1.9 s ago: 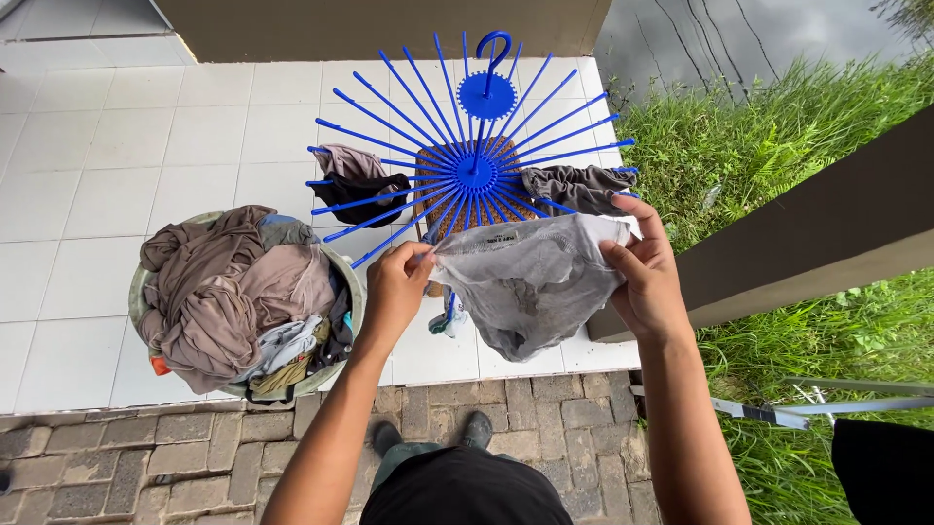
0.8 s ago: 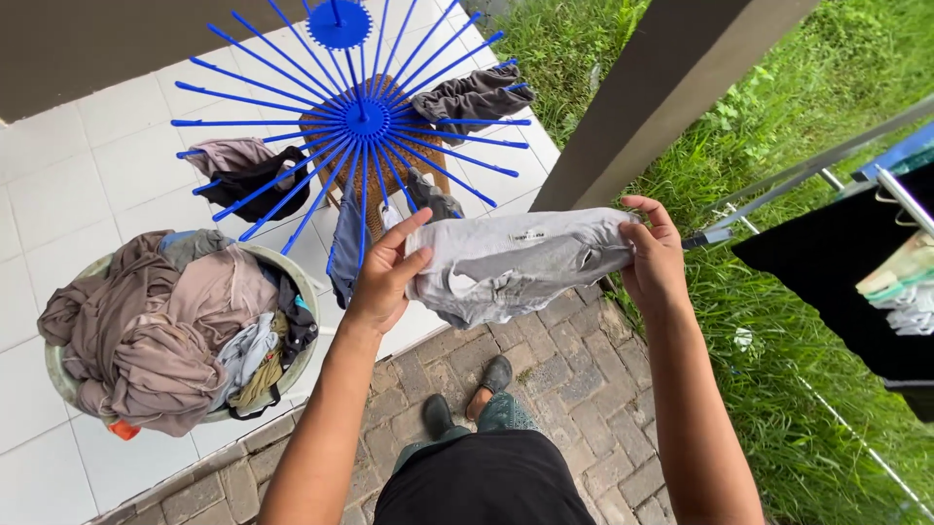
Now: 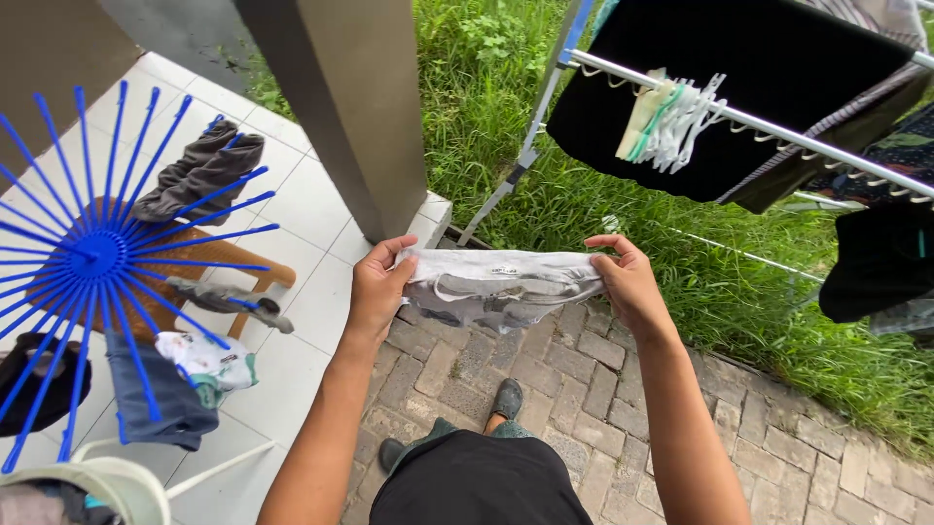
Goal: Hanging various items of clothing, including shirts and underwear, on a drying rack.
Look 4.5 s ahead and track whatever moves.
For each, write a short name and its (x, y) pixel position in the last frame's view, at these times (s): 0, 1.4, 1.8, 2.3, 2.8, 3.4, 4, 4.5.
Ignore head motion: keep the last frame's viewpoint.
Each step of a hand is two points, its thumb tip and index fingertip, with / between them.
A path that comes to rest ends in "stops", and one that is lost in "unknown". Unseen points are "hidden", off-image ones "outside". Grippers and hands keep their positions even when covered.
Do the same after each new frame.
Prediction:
light grey underwear: (499, 284) (690, 168) (697, 157) (699, 164) (704, 158) (725, 133) (702, 140) (709, 129)
cream plastic hanger: hidden hidden (686, 105) (670, 109) (652, 99) (689, 118) (711, 109) (744, 111)
left hand: (415, 259)/(417, 239) (676, 127)/(672, 125) (681, 126)/(675, 126) (661, 129)/(656, 132) (606, 109)/(608, 108) (637, 115)/(642, 112) (672, 110)/(669, 113) (680, 105)/(676, 107)
right hand: (591, 257)/(586, 243) (739, 164)/(740, 157) (737, 159)/(739, 153) (736, 155)/(736, 149) (750, 136)/(754, 127) (783, 98)/(787, 87) (762, 115)/(773, 112) (756, 123)/(746, 123)

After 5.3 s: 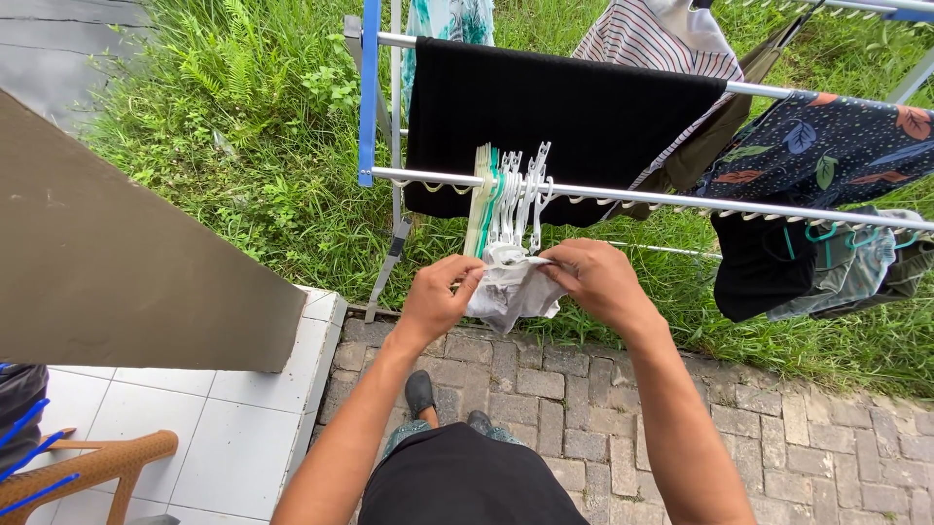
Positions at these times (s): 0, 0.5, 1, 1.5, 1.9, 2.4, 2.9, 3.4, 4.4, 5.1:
light grey underwear: (512, 289) (530, 303) (540, 287) (534, 271) (547, 275) (553, 273) (554, 269) (572, 267) (762, 334) (804, 331)
cream plastic hanger: (511, 262) (504, 288) (565, 267) (559, 244) (552, 232) (557, 233) (560, 229) (578, 228) (791, 300) (828, 312)
left hand: (481, 272)/(482, 265) (496, 274)/(493, 259) (461, 249)/(474, 247) (491, 213)/(506, 204) (512, 220)/(534, 222) (524, 228)/(541, 229) (518, 232)/(527, 233) (543, 218)/(545, 232) (733, 307)/(742, 297) (808, 341)/(808, 328)
right hand: (544, 266)/(543, 257) (582, 279)/(572, 264) (632, 277)/(629, 264) (607, 260)/(607, 246) (599, 259)/(601, 247) (604, 261)/(610, 247) (612, 256)/(618, 243) (626, 268)/(634, 257) (814, 320)/(820, 310) (793, 352)/(813, 325)

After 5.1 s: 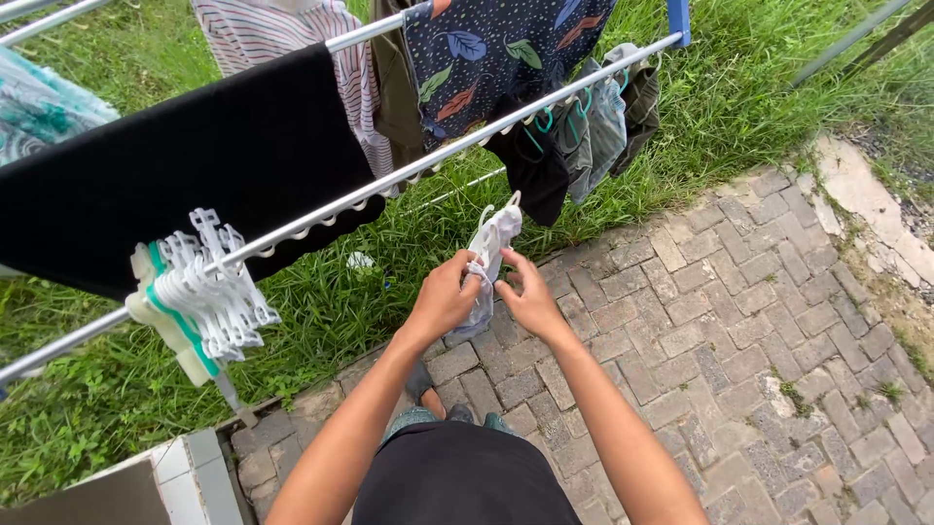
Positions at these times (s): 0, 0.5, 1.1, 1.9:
light grey underwear: (486, 262) (487, 246) (526, 217) (557, 214)
cream plastic hanger: (493, 236) (504, 258) (536, 245) (568, 226)
left hand: (474, 276)/(476, 262) (511, 267)/(509, 256) (541, 249)/(535, 242) (569, 263)/(553, 244)
right hand: (500, 282)/(504, 248) (512, 278)/(502, 252) (547, 265)/(535, 238) (583, 265)/(577, 232)

